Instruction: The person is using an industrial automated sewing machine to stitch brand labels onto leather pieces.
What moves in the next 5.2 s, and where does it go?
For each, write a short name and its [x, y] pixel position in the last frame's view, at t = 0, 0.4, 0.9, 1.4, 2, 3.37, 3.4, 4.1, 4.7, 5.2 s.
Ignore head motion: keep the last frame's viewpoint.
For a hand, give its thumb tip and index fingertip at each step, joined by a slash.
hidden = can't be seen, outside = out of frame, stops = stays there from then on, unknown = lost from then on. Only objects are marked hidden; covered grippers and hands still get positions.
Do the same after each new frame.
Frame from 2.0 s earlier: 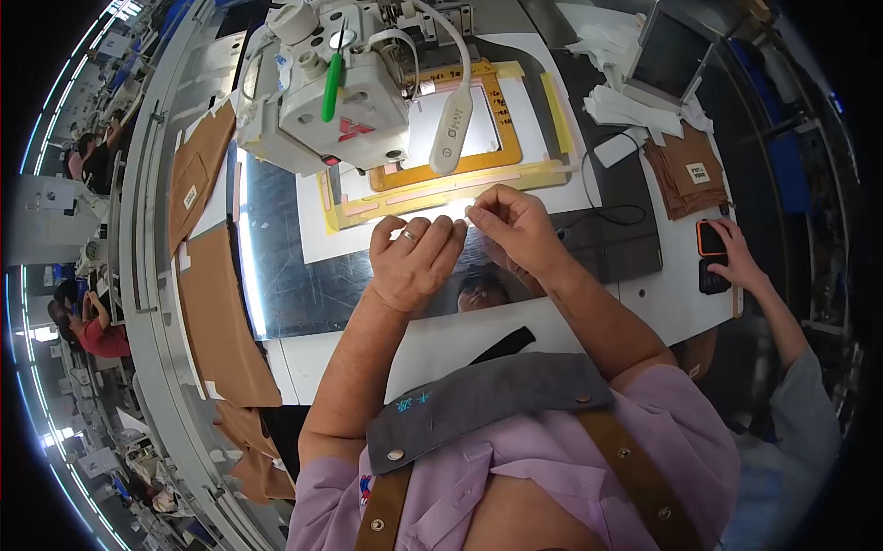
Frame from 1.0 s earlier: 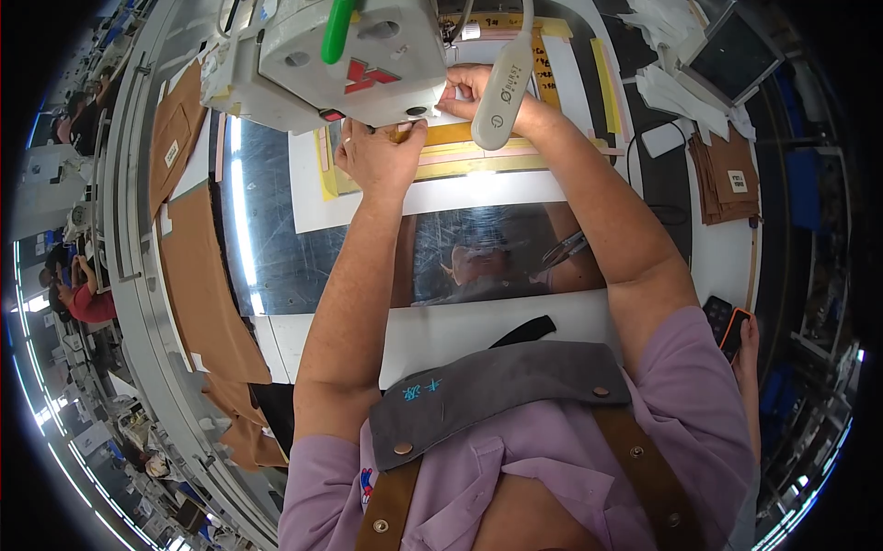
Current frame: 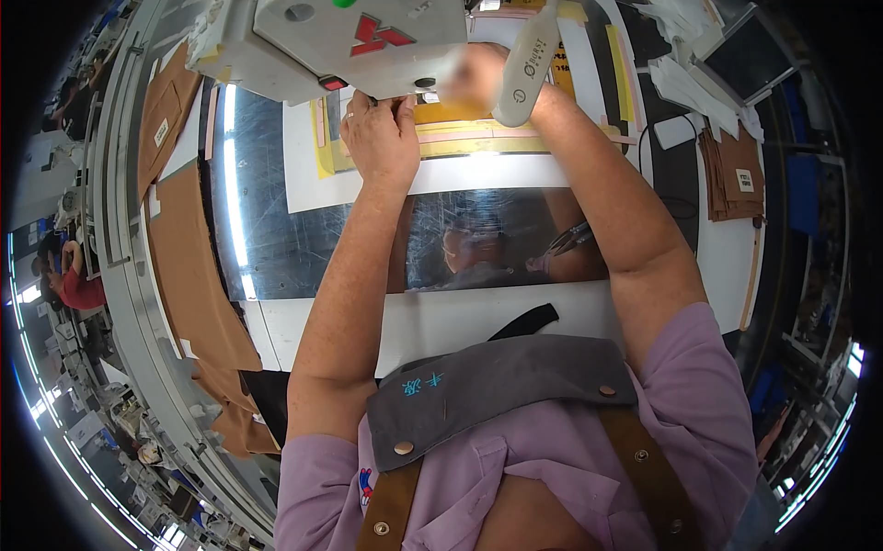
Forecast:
left hand: [410, 100]/[397, 96] [399, 106]/[395, 95] [428, 126]/[422, 100] [433, 126]/[420, 101] [432, 127]/[417, 105] [445, 135]/[432, 102] [446, 135]/[432, 101] [405, 132]/[388, 114] [269, 2]/outside [217, 4]/[206, 0]
right hand: [446, 95]/[438, 81] [444, 94]/[435, 81] [439, 89]/[435, 80] [442, 89]/[436, 81] [446, 97]/[443, 89] [442, 88]/[443, 79] [441, 88]/[442, 78] [436, 95]/[444, 73] [488, 104]/[494, 87] [585, 221]/[599, 187]

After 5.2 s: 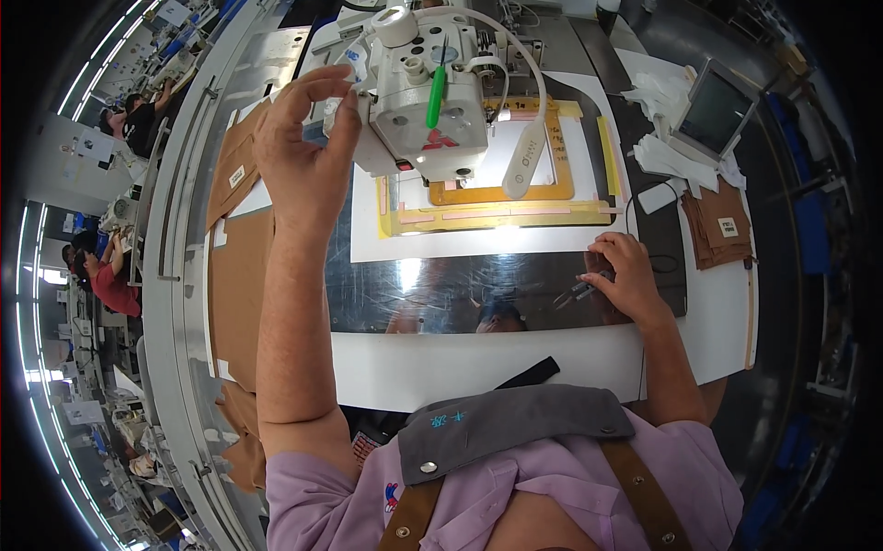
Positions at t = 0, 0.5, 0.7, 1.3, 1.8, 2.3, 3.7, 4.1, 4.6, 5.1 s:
black thread snips: [577, 292] [592, 292] [574, 290] [498, 260] [495, 254] [493, 250] [485, 267] [461, 269] [468, 263] [468, 263]
white tape strip with blue print: [356, 62] [409, 191] [443, 206] [485, 223] [489, 224] [490, 226] [480, 233] [469, 244] [467, 239] [458, 246]
left hand: [352, 97]/[346, 92] [380, 211]/[385, 208] [416, 223]/[421, 219] [461, 244]/[463, 240] [470, 242]/[467, 239] [466, 246]/[464, 247] [420, 230]/[419, 223] [445, 250]/[447, 241] stops
right hand: [585, 279]/[595, 251] [591, 305]/[594, 283] [580, 293]/[587, 287] [505, 251]/[483, 260] [501, 241]/[481, 255] [500, 240]/[485, 256] [463, 275]/[466, 228] [455, 287]/[454, 214] [452, 281]/[452, 208] [449, 280]/[454, 210]

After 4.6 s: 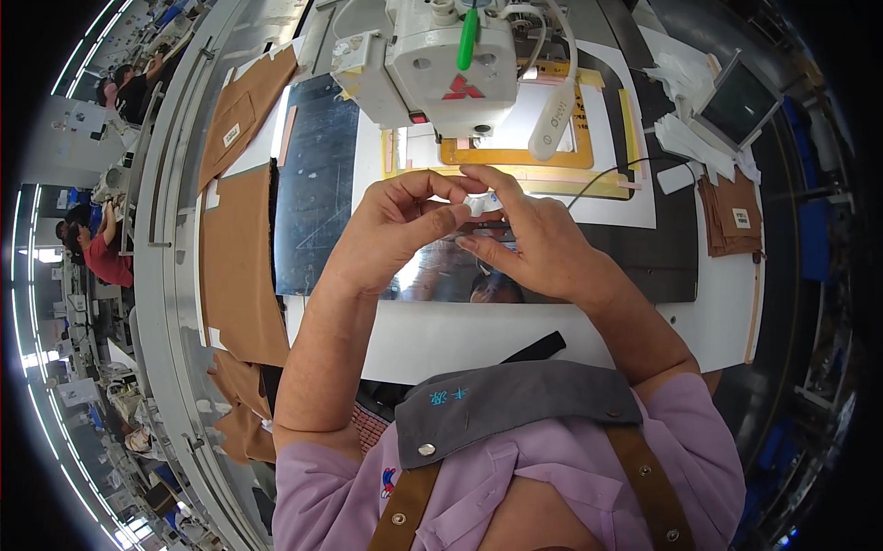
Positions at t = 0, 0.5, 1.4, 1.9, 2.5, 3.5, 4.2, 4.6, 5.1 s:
black thread snips: [490, 230] [487, 231] [502, 276] [497, 275] [500, 278] hidden [627, 311] stops
white tape strip with blue print: [484, 204] [474, 212] [322, 53] [335, 49] [344, 50] stops
small white tape piece: hidden hidden hidden hidden hidden [551, 209] [576, 169] [563, 148] [563, 151]
left hand: [458, 212]/[464, 198] [459, 214]/[458, 203] [317, 37]/[319, 32] [343, 29]/[336, 28] [311, 15]/[306, 10] [546, 221]/[538, 211] [542, 241]/[558, 227] [518, 255]/[523, 225] [549, 212]/[553, 178]
right hand: [465, 249]/[470, 170] [462, 248]/[471, 171] [493, 283]/[495, 248] [490, 288]/[491, 264] [490, 287]/[491, 269] [571, 203]/[560, 204] [573, 169]/[574, 171] [562, 142]/[563, 140] [561, 150]/[561, 147]

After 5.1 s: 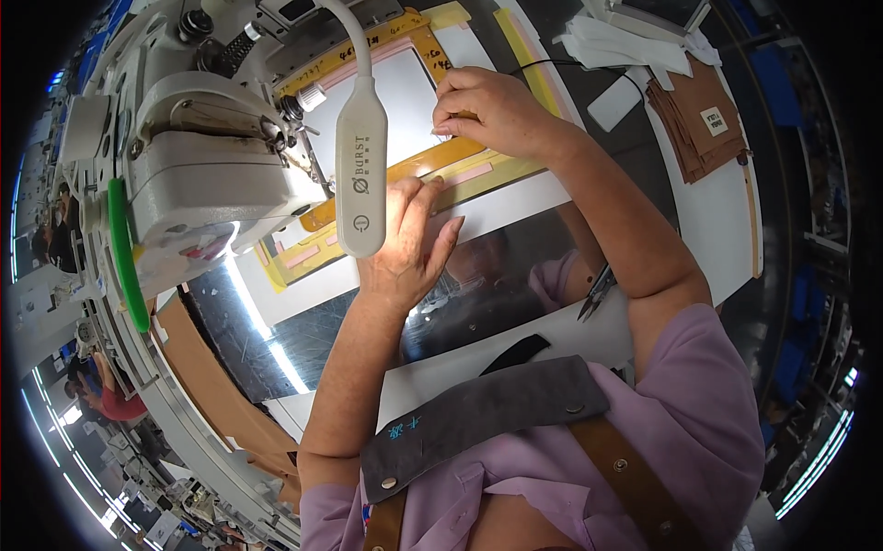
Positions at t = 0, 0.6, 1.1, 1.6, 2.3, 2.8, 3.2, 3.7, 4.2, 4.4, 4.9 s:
black thread snips: [597, 292] [597, 292] [597, 292] [597, 292] [587, 296] [621, 265] [647, 220] [605, 162] [428, 100] [449, 124] [439, 134]
left hand: [455, 225]/[441, 184] [463, 186]/[436, 145] [461, 184]/[441, 139] [492, 241]/[487, 191] unknown
right hand: [444, 130]/[443, 125] [443, 135]/[446, 131] [439, 122]/[446, 101] [566, 186]/[571, 154] [602, 315]/[606, 300] [637, 286]/[633, 279] [656, 241]/[655, 226] [627, 182]/[627, 172] [431, 103]/[454, 86] [452, 113]/[462, 101] [439, 126]/[444, 106]

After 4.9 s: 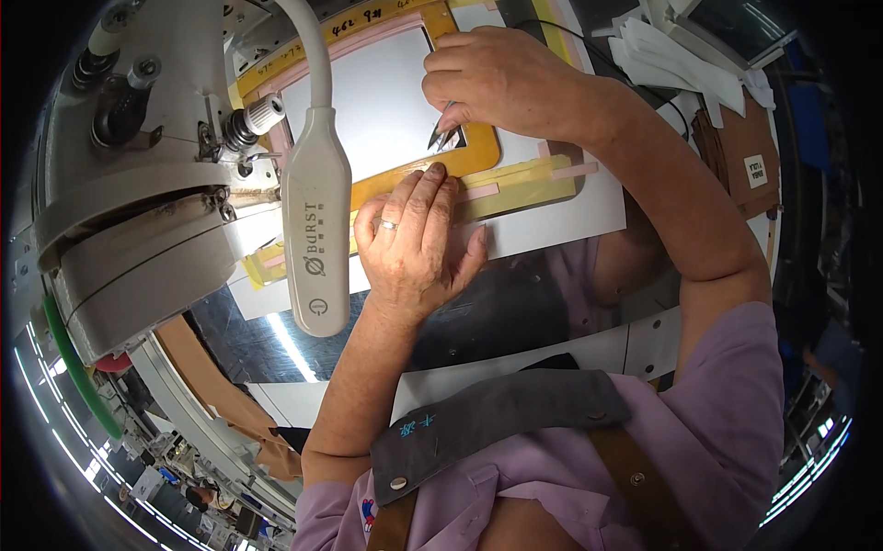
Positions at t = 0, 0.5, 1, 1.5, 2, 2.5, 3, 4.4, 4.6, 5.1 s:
black thread snips: [443, 132] [437, 133] [423, 136] [391, 137] hidden hidden hidden [386, 111] stops
left hand: [470, 225]/[449, 179] [469, 224]/[443, 179] [468, 226]/[442, 180] [469, 222]/[450, 181] [380, 278]/[340, 243] [378, 270]/[342, 235] stops
right hand: [443, 126]/[451, 102] [439, 123]/[444, 100] [424, 123]/[422, 109] [381, 131]/[382, 109] [345, 165]/[352, 142] [343, 155]/[351, 132] [345, 154]/[360, 130] [357, 137]/[363, 117] [360, 137]/[363, 117] [348, 141]/[363, 119]

